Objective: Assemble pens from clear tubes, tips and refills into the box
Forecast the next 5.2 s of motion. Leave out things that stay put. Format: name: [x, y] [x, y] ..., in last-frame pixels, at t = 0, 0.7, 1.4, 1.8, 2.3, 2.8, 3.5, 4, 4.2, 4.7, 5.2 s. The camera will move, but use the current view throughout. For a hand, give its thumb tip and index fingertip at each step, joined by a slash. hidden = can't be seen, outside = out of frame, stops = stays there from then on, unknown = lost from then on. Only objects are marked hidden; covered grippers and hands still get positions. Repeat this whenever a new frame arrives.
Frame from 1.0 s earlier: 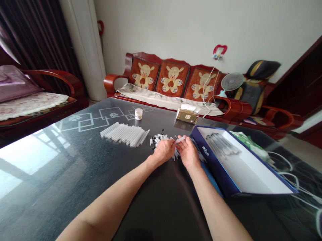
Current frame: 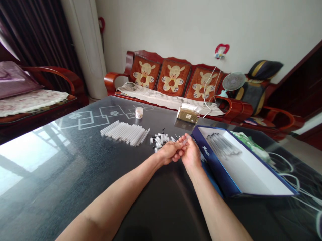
clear pen tube: [183, 143] [172, 134] [167, 134] [151, 120] [114, 122] hidden hidden hidden hidden hidden hidden
clear pen tube: hidden hidden hidden hidden hidden hidden hidden hidden hidden [198, 126] [184, 138]
left hand: [183, 142]/[184, 151] [172, 136]/[173, 143] [167, 135]/[168, 137] [149, 122]/[150, 121] [123, 119]/[119, 115] unknown
right hand: [190, 134]/[187, 135] [202, 135]/[202, 135] [182, 144]/[178, 141] [179, 144]/[177, 143] [180, 144]/[177, 144] [180, 144]/[177, 144] [181, 145]/[177, 142] [212, 142]/[211, 142] [210, 143]/[215, 148] [196, 129]/[196, 127] [177, 142]/[177, 141]

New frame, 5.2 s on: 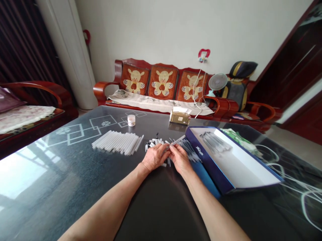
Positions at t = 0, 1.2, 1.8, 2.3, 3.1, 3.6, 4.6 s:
clear pen tube: [177, 141] [168, 143] [151, 145] stops
left hand: [169, 152]/[169, 145] [162, 144]/[163, 140] [166, 147]/[166, 144] stops
right hand: [170, 146]/[171, 145] [175, 140]/[174, 144] [170, 142]/[168, 148] stops

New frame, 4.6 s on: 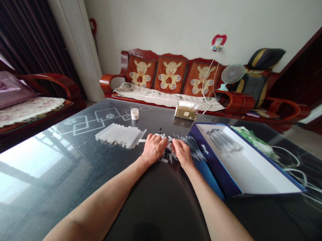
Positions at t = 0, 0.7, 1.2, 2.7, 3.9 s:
clear pen tube: [152, 141] [152, 141] [151, 141] [146, 141] [146, 142]
left hand: [168, 143]/[167, 141] [168, 143]/[166, 141] [167, 142]/[168, 139] [166, 141]/[164, 142] [161, 140]/[164, 137]
right hand: [173, 140]/[171, 143] [173, 140]/[171, 140] [176, 145]/[175, 144] [190, 136]/[190, 136] [192, 141]/[189, 139]

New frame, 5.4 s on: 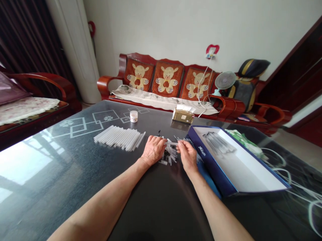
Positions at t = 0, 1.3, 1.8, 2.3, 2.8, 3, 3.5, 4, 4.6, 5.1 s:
clear pen tube: [171, 143] [174, 144] [174, 145] [174, 146] [176, 147] [175, 145] [163, 138] [163, 138] [158, 134] [157, 131]
left hand: [166, 145]/[167, 141] [173, 146]/[173, 145] [173, 148]/[173, 148] [173, 149]/[171, 150] [177, 149]/[178, 153] [176, 145]/[177, 152] [167, 138]/[167, 142] [167, 138]/[167, 142] [161, 135]/[160, 134] [156, 125]/[158, 126]
right hand: [179, 143]/[178, 142] [183, 139]/[178, 139] [180, 141]/[179, 141] [179, 141]/[177, 143] [184, 139]/[181, 140] [197, 137]/[193, 137] [179, 145]/[178, 142] stops

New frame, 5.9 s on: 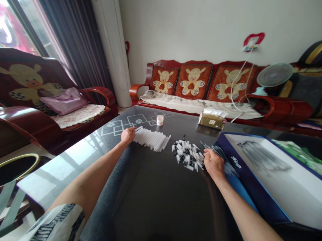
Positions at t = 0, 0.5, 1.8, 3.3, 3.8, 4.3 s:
left hand: [135, 131]/[135, 128] [135, 132]/[137, 130] [182, 148]/[184, 145] [144, 131]/[141, 133] unknown

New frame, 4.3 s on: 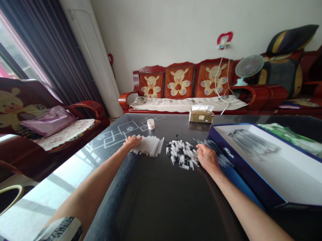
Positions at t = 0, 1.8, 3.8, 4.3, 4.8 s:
clear pen tube: hidden hidden [221, 132] [190, 145] [173, 148]
left hand: [142, 138]/[136, 138] [146, 134]/[144, 132] [186, 152]/[186, 145] [180, 149]/[184, 143] [183, 150]/[187, 145]
right hand: [200, 149]/[195, 147] [200, 149]/[195, 147] [220, 129]/[222, 125] [196, 143]/[195, 141] [189, 145]/[188, 147]

